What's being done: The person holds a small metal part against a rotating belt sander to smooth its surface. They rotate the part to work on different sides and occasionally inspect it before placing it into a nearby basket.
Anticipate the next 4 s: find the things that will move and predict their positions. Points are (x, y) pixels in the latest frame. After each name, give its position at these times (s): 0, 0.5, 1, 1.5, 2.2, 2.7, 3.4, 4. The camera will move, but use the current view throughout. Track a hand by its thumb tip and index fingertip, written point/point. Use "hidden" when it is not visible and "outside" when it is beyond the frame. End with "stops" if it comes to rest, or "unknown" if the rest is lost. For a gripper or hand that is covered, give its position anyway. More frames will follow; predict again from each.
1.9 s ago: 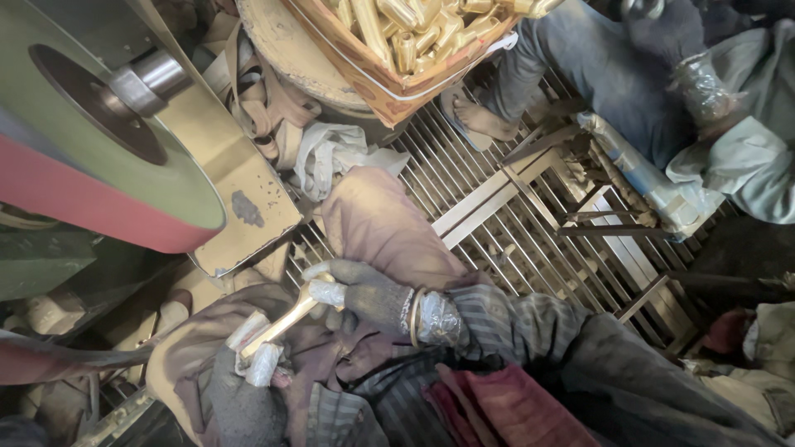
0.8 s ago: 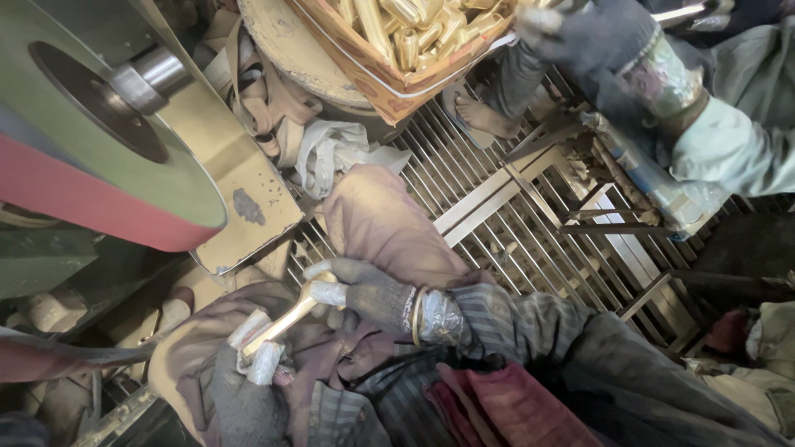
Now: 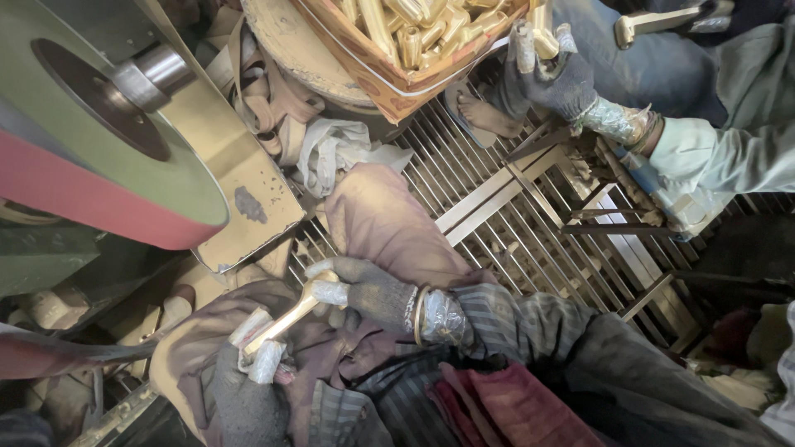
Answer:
left hand: (268, 349)/(261, 319) (260, 346)/(261, 321) (255, 341)/(268, 328) (267, 348)/(263, 320) (265, 345)/(265, 321) (269, 345)/(268, 322) (242, 340)/(264, 327) (255, 357)/(247, 327)
right hand: (319, 288)/(309, 278) (319, 288)/(308, 278) (321, 289)/(309, 278) (318, 288)/(310, 277) (316, 289)/(305, 278) (321, 290)/(309, 278) (322, 288)/(303, 281) (310, 299)/(289, 294)

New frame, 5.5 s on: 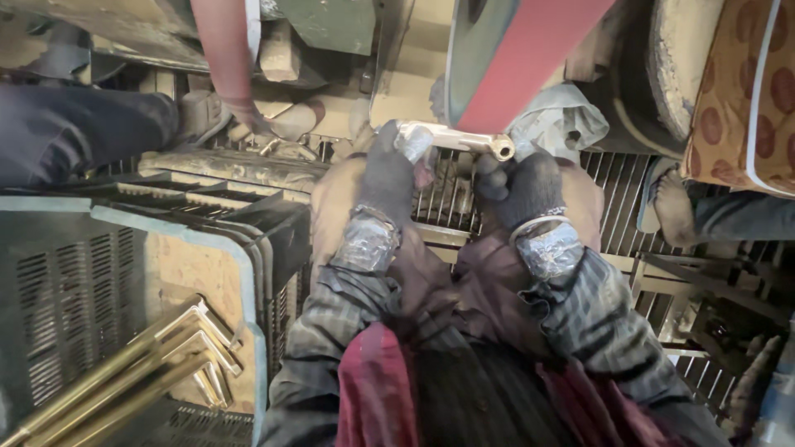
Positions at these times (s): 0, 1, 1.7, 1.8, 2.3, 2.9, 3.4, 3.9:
brass lever handle: (457, 139) (494, 213) (464, 148) (461, 143) (460, 143) (455, 151) (473, 170) (443, 249)
left hand: (405, 146)/(423, 128) (454, 194)/(470, 164) (472, 179)/(448, 180) (475, 167)/(451, 172) (479, 149)/(455, 160) (465, 174)/(448, 171) (469, 220)/(451, 210) (436, 293)/(414, 264)
right hand: (509, 148)/(489, 143) (564, 249)/(522, 216) (460, 154)/(464, 131) (455, 146)/(466, 130) (446, 144)/(460, 124) (449, 148)/(461, 122) (464, 162)/(478, 123) (464, 241)/(479, 190)

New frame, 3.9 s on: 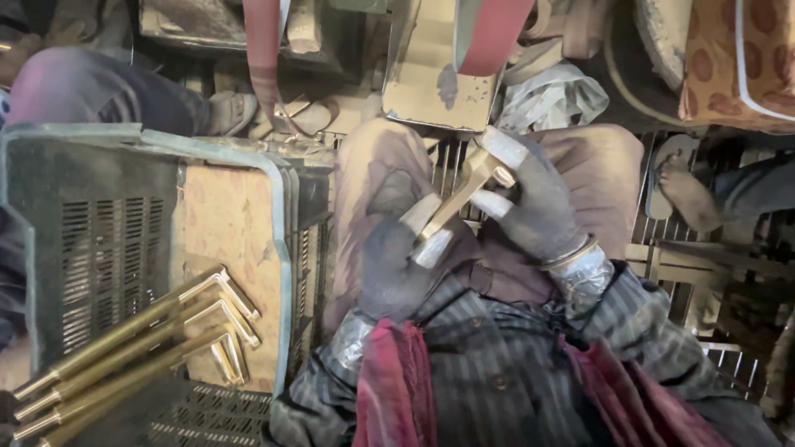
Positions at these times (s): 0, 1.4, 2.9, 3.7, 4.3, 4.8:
brass lever handle: (457, 199) (475, 135) (501, 164) (460, 109) (482, 117) (511, 159)
left hand: (450, 241)/(430, 211) (475, 113)/(472, 115) (449, 160)/(460, 148) (423, 109)/(418, 99) (434, 117)/(439, 100) (474, 131)/(489, 127)
right hand: (477, 195)/(493, 138) (459, 179)/(449, 172) (535, 173)/(540, 153) (489, 125)/(502, 129) (506, 132)/(525, 132) (543, 199)/(547, 167)

